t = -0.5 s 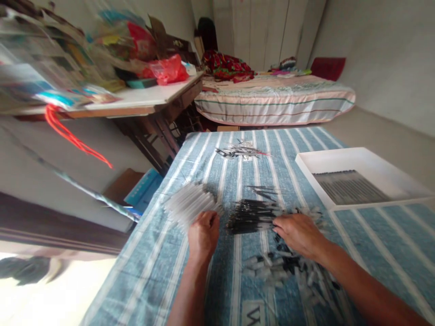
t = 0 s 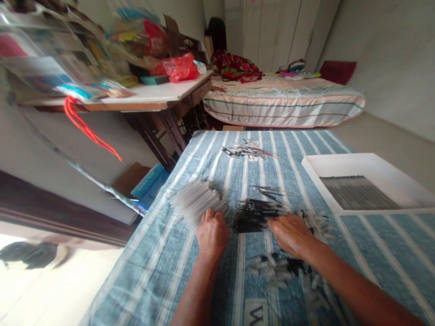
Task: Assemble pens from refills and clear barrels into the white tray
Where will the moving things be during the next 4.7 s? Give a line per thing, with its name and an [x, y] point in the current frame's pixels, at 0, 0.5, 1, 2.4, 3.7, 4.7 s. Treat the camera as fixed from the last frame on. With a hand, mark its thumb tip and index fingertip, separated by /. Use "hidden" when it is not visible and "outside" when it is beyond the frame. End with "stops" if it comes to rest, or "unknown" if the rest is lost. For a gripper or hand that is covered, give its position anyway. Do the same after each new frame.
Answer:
clear pen barrel: hidden hidden [236, 217] [246, 223] [255, 238] [255, 239]
black pen refill: hidden hidden hidden [275, 242] [269, 231] hidden
left hand: [221, 219]/[223, 223] [222, 221]/[225, 224] [237, 219]/[239, 218] [251, 227]/[250, 225] [260, 242]/[265, 241] [261, 244]/[266, 245]
right hand: [279, 228]/[275, 231] [283, 225]/[279, 230] [292, 211]/[290, 217] [281, 249]/[284, 255] [274, 232]/[274, 240] [269, 235]/[276, 246]

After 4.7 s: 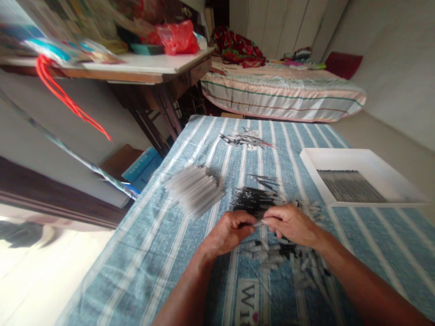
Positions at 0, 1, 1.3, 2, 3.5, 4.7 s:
clear pen barrel: [250, 225] [249, 224] [250, 225] [249, 222] [237, 209] [239, 210]
left hand: [255, 230]/[260, 231] [255, 230]/[260, 231] [256, 229]/[260, 230] [255, 228]/[259, 226] [242, 205]/[239, 202] [241, 202]/[238, 204]
right hand: [264, 222]/[271, 232] [263, 221]/[273, 234] [263, 219]/[274, 233] [260, 213]/[270, 227] [264, 236]/[265, 242] [259, 233]/[256, 232]

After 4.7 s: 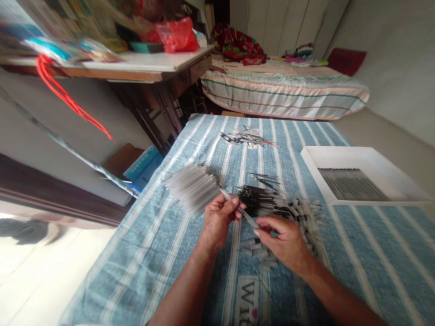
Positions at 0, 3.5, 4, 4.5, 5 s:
left hand: [240, 200]/[237, 202] [215, 199]/[217, 199] [216, 203]/[216, 206] [223, 197]/[223, 196] [229, 200]/[229, 200]
right hand: [258, 231]/[255, 230] [323, 214]/[319, 218] [304, 225]/[300, 233] [280, 235]/[282, 240] [272, 236]/[276, 241]

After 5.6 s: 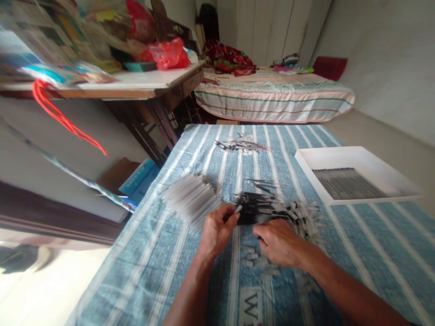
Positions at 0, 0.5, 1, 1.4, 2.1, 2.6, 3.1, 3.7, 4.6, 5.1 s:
clear pen barrel: [235, 212] [246, 220] [244, 218] [244, 218] [242, 218] [243, 217] [245, 221] [243, 223] [240, 214] [243, 218]
black pen refill: [257, 231] [262, 214] [258, 228] [265, 187] hidden hidden hidden hidden hidden hidden
left hand: [238, 216]/[238, 216] [252, 225]/[253, 224] [248, 222]/[249, 225] [246, 222]/[247, 226] [246, 221]/[247, 226] [247, 222]/[247, 223] [248, 225]/[250, 229] [247, 226]/[248, 231] [245, 218]/[245, 222] [249, 222]/[248, 223]
right hand: [263, 240]/[260, 244] [260, 217]/[261, 216] [260, 238]/[262, 246] [276, 194]/[276, 198] [282, 195]/[282, 201] [286, 205]/[287, 213] [287, 204]/[284, 208] [282, 205]/[278, 211] [259, 229]/[259, 233] [260, 226]/[257, 226]

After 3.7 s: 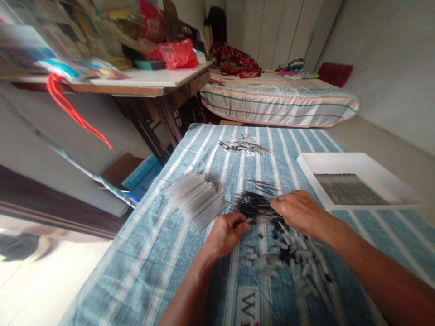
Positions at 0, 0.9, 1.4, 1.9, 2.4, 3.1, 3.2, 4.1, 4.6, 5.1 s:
clear pen barrel: [243, 222] [241, 213] [244, 217] [247, 221] [247, 222] [250, 225] stops
left hand: [248, 225]/[248, 230] [246, 217]/[246, 221] [249, 221]/[249, 223] [255, 225]/[255, 228] [254, 226]/[255, 230] [255, 231]/[254, 234] [256, 231]/[254, 234] [256, 234]/[256, 237] [256, 235]/[256, 238] [257, 233]/[258, 234]
right hand: [283, 207]/[279, 212] [259, 229]/[259, 233] [261, 226]/[257, 226] [256, 216]/[256, 214] [256, 219]/[256, 220] [257, 223]/[263, 235] [256, 224]/[258, 228] [255, 226]/[263, 235] [256, 226]/[266, 237] [257, 220]/[267, 235]

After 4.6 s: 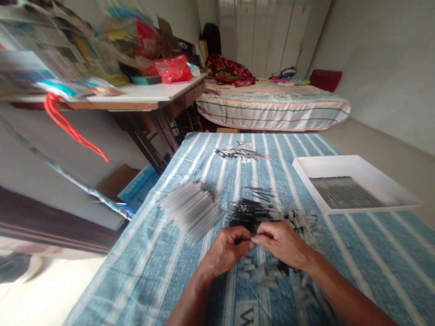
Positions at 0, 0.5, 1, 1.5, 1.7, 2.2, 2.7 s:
clear pen barrel: [248, 239] [249, 237] [240, 225] [230, 223] [226, 222] stops
translucent pen cap: hidden hidden hidden hidden [247, 256] [251, 250] [249, 246]
left hand: [254, 245]/[254, 249] [254, 244]/[255, 245] [245, 230]/[242, 234] [233, 217]/[228, 221] [227, 214]/[221, 218] [224, 212]/[219, 216] [222, 211]/[219, 212]
right hand: [253, 236]/[264, 247] [254, 230]/[265, 245] [258, 239]/[265, 249] [248, 262]/[253, 264] [248, 260]/[251, 263] [248, 254]/[253, 254] [249, 250]/[252, 250]

